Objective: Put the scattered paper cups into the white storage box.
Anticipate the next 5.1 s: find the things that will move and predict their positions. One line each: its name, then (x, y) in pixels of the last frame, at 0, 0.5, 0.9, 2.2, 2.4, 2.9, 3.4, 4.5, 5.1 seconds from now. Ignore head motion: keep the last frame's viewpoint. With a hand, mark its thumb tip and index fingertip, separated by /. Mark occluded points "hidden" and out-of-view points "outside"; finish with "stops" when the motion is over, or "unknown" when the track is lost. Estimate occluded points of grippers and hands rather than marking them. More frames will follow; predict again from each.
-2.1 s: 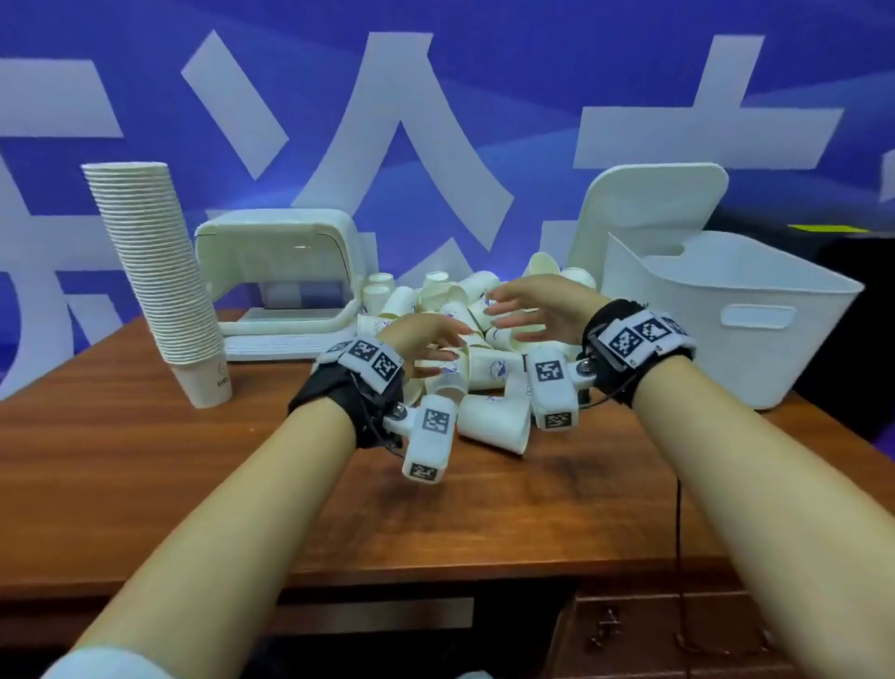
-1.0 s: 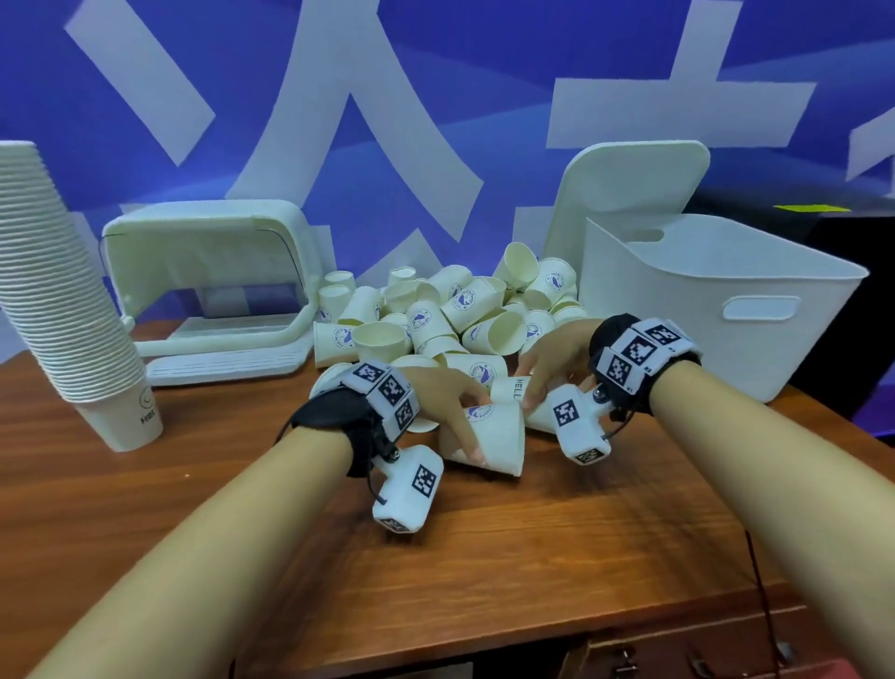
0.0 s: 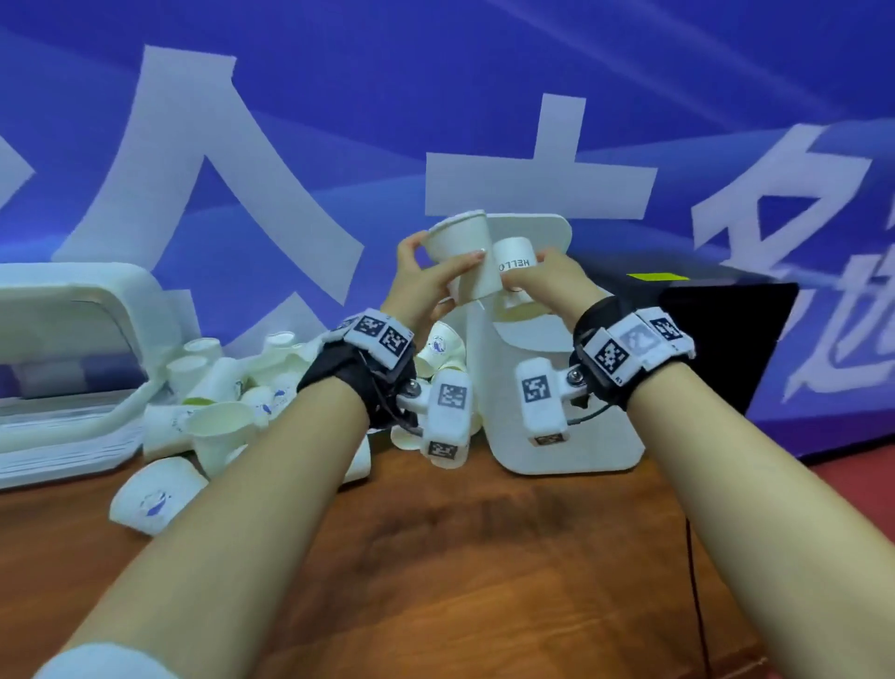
white paper cup: (375, 404) (375, 404) (375, 404) (375, 404) (377, 383) (391, 259) (537, 290) hidden hidden
white paper cup: hidden hidden (445, 431) (445, 431) (434, 421) (446, 299) (586, 288) hidden hidden
left hand: (485, 259)/(443, 240) (522, 316)/(515, 282) (424, 321)/(435, 300) (351, 391)/(365, 388) (338, 378)/(355, 376) (365, 289)/(372, 259) (528, 277)/(519, 255) (312, 377)/(317, 350) (297, 434)/(264, 429)
right hand: (504, 282)/(525, 266) (574, 299)/(594, 285) (490, 292)/(487, 275) (456, 431)/(453, 406) (446, 425)/(452, 389) (448, 317)/(468, 265) (583, 298)/(609, 261) (379, 395)/(379, 359) (345, 491)/(353, 451)

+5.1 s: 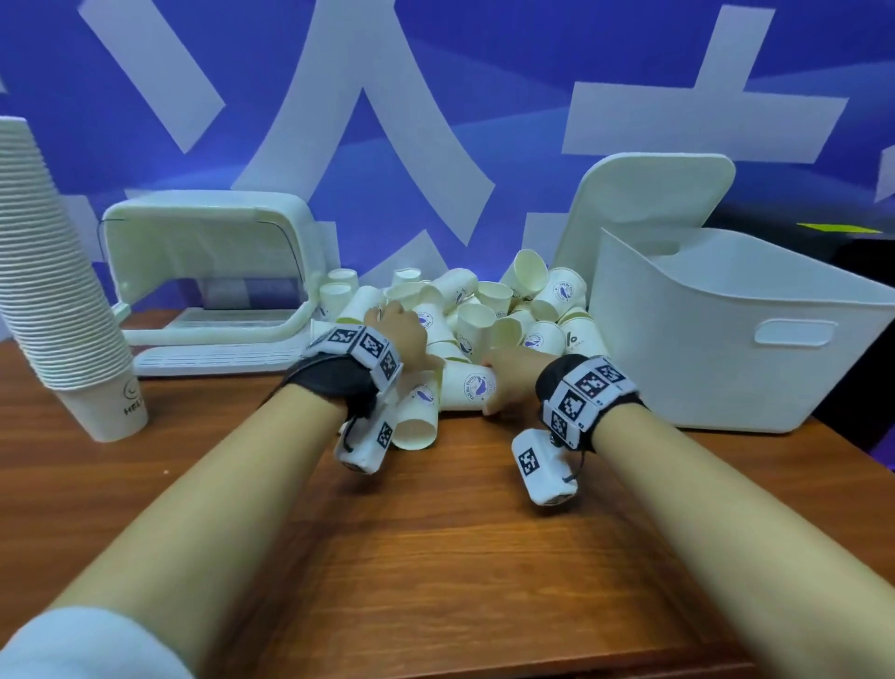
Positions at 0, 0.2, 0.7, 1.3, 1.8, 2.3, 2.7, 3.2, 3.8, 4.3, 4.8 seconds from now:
paper cup with blue logo: (415, 413) (418, 413) (460, 341) (709, 188) hidden hidden hidden hidden hidden hidden hidden
paper cup with blue logo: (467, 385) (471, 385) (526, 332) (752, 189) hidden hidden hidden hidden hidden hidden hidden
paper cup with blue logo: (350, 400) (350, 400) (350, 400) (350, 400) (350, 400) (350, 400) (350, 400) (339, 396) (567, 204) (773, 238) hidden
white paper cup: (375, 350) (375, 350) (375, 350) (375, 350) (375, 350) (375, 350) (375, 350) (376, 346) (626, 157) (814, 221) hidden
left hand: (441, 357)/(409, 350) (441, 364)/(411, 369) (453, 289)/(436, 314) (663, 194)/(656, 186) (681, 209)/(672, 210) (473, 256)/(469, 256) (351, 344)/(317, 319) (337, 357)/(322, 353) (529, 232)/(526, 206) (735, 251)/(730, 228) (607, 255)/(627, 238)
right hand: (482, 413)/(485, 380) (488, 413)/(490, 381) (549, 360)/(543, 317) (734, 224)/(788, 202) (740, 239)/(768, 205) (484, 309)/(489, 285) (380, 351)/(401, 318) (385, 345)/(384, 342) (617, 193)/(618, 185) (795, 243)/(798, 230) (693, 241)/(684, 226)

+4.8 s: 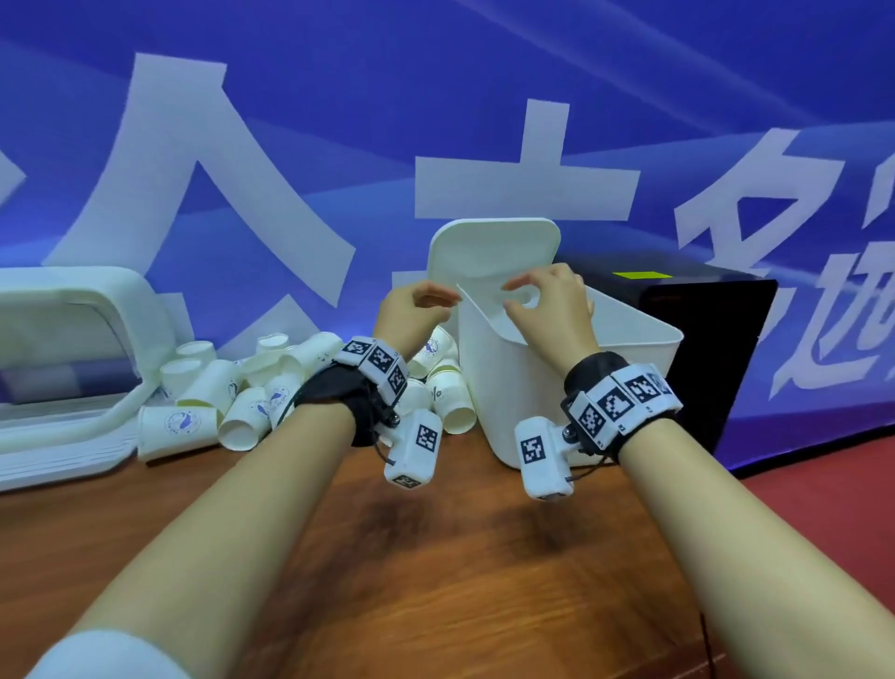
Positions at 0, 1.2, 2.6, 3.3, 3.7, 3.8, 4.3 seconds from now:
white paper cup: hidden hidden hidden (381, 400) (381, 400) (377, 399) (384, 382)
left hand: (442, 316)/(457, 299) (418, 401)/(388, 410) (516, 302)/(489, 268) (340, 376)/(333, 348) (329, 396)/(325, 373) (339, 394)/(337, 379) (328, 368)/(324, 364)
right hand: (511, 300)/(504, 287) (436, 393)/(448, 388) (556, 296)/(586, 262) (379, 347)/(376, 324) (368, 407)/(372, 391) (386, 408)/(387, 382) (413, 386)/(394, 365)

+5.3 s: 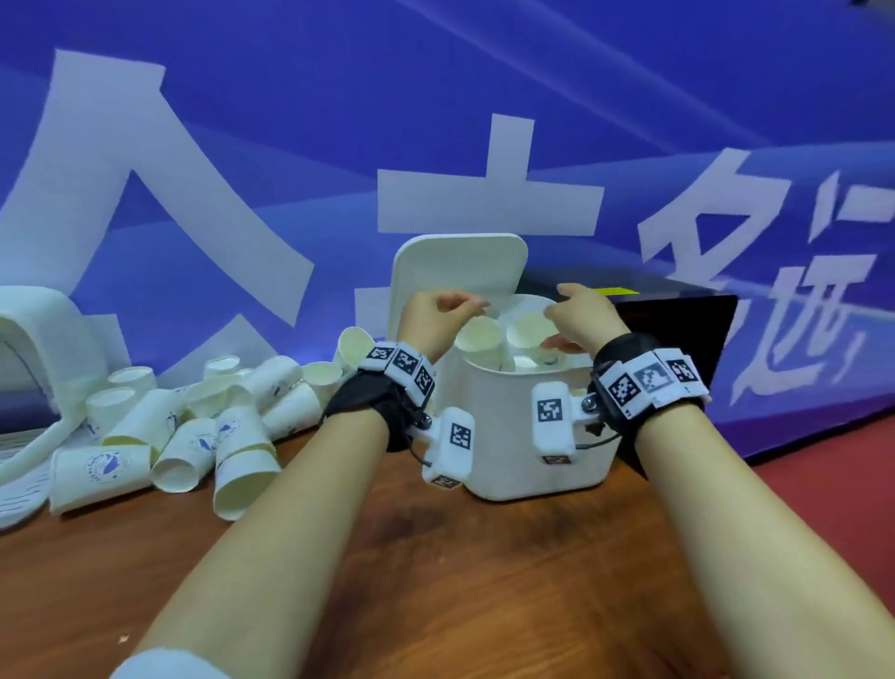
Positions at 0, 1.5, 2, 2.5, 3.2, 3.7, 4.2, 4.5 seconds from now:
paper cup with blue logo: (186, 454) (186, 454) (200, 446) (209, 409) (437, 268) hidden hidden hidden
nested paper cups with blue logos: (243, 459) (243, 459) (249, 458) (270, 393) (503, 279) (495, 329) hidden hidden
left hand: (483, 298)/(487, 303) (193, 454)/(169, 438) (224, 452)/(179, 447) (234, 430)/(213, 434) (460, 300)/(396, 260) (449, 290)/(421, 268) (344, 330)/(338, 310) (254, 386)/(254, 361)
right hand: (556, 312)/(557, 286) (224, 442)/(268, 450) (243, 445)/(272, 446) (259, 381)/(284, 391) (489, 269)/(504, 280) (481, 286)/(502, 277) (394, 309)/(394, 298) (319, 376)/(334, 365)

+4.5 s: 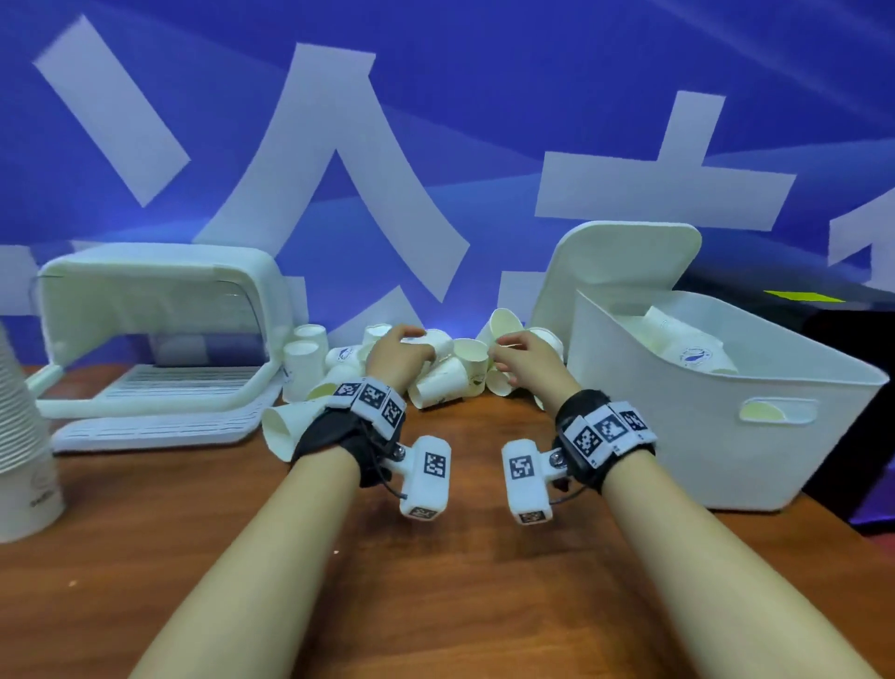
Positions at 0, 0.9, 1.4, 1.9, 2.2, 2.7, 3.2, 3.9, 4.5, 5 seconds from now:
paper cup with blue logo: (291, 427) hidden hidden (416, 336) (561, 301) (653, 288) hidden hidden hidden hidden
white paper cup: (431, 344) (415, 355) (410, 343) (484, 285) (622, 261) (696, 245) hidden hidden hidden hidden
paper cup with blue logo: (335, 387) (335, 387) (335, 387) (335, 387) (335, 387) (335, 387) (335, 387) (335, 387) (331, 395) (348, 349)
paper cup with blue logo: (378, 369) (378, 369) (378, 369) (378, 369) (378, 369) (378, 369) (378, 369) (378, 369) (374, 374) (407, 340)
left hand: (431, 354)/(428, 331) (304, 401)/(306, 379) (315, 404)/(297, 370) (427, 335)/(399, 310) (573, 295)/(535, 263) (677, 309)/(643, 276) (561, 312)/(564, 300) (356, 365)/(360, 349) (331, 379)/(334, 380) (344, 360)/(331, 350)
right hand: (486, 352)/(494, 343) (396, 366)/(444, 320) (396, 361)/(441, 312) (469, 304)/(516, 261) (606, 280)/(657, 234) (674, 267)/(730, 233) (628, 281)/(625, 278) (420, 351)/(426, 333) (391, 368)/(386, 361) (421, 351)/(421, 349)

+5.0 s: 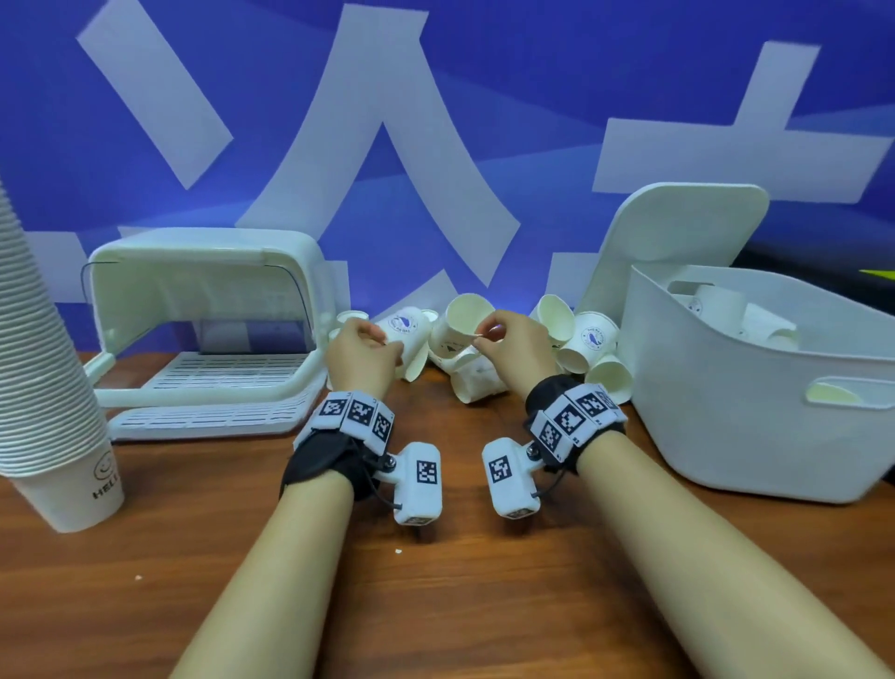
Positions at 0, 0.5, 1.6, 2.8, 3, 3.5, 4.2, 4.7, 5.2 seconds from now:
paper cup with blue logo: (403, 336) (552, 259) hidden hidden hidden hidden hidden hidden hidden
paper cup with blue logo: (460, 326) (628, 260) hidden hidden hidden hidden hidden hidden hidden
white paper cup: (551, 319) (551, 319) (551, 319) (551, 319) (551, 317) (547, 256) (712, 243) (729, 293) hidden
paper cup with blue logo: (587, 342) (587, 342) hidden (578, 339) (577, 343) (590, 299) (792, 248) hidden hidden
left hand: (398, 347)/(385, 338) (547, 287)/(509, 281) (741, 311)/(785, 310) (549, 311)/(533, 328) (533, 319)/(529, 327) (522, 271)/(520, 282) (667, 260)/(671, 263) (625, 271)/(653, 256) (512, 333)/(528, 323)
right hand: (477, 339)/(477, 336) (648, 273)/(652, 276) (827, 289)/(805, 297) (562, 359)/(601, 297) (564, 353)/(605, 296) (573, 316)/(614, 253) (764, 268)/(824, 230) (739, 247)/(750, 230) (611, 305)/(612, 278)

